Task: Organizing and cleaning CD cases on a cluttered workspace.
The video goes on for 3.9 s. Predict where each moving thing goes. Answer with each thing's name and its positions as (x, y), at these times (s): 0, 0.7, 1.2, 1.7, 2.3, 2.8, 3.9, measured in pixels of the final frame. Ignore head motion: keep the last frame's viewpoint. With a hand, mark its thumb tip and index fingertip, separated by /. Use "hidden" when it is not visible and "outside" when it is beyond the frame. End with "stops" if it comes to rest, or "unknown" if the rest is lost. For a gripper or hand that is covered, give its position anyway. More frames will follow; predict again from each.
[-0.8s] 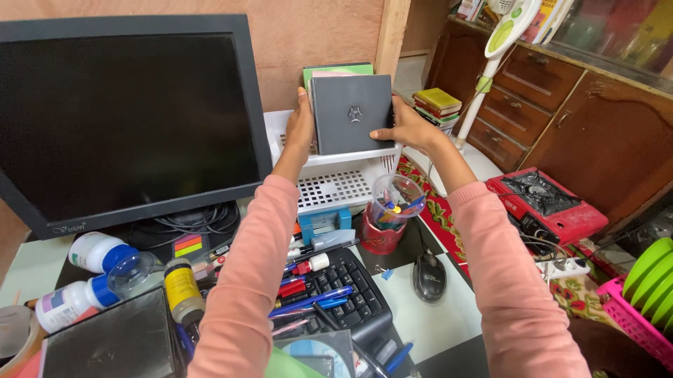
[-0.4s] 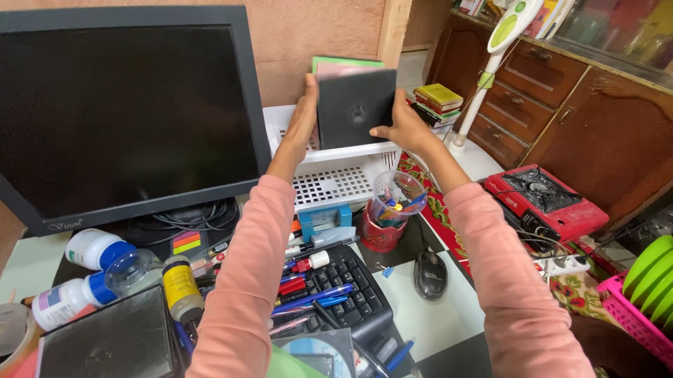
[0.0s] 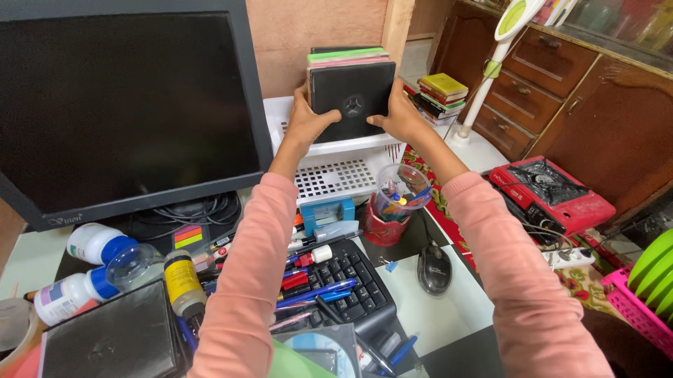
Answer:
stack of black CD cases with green and pink sleeves: (352, 99) (349, 94) (348, 92) (348, 92) (350, 92) (352, 93) (358, 123)
thin white cable: hidden hidden hidden hidden hidden (421, 154) (393, 197)
left hand: (340, 112)/(313, 86) (326, 125)/(304, 70) (318, 120)/(291, 82) (322, 95)/(299, 82) (321, 92)/(308, 83) (325, 88)/(300, 76) (353, 130)/(336, 89)
right hand: (368, 120)/(388, 79) (357, 126)/(396, 68) (368, 112)/(385, 96) (372, 105)/(380, 112) (369, 112)/(378, 115) (379, 99)/(388, 101) (375, 162)/(379, 148)

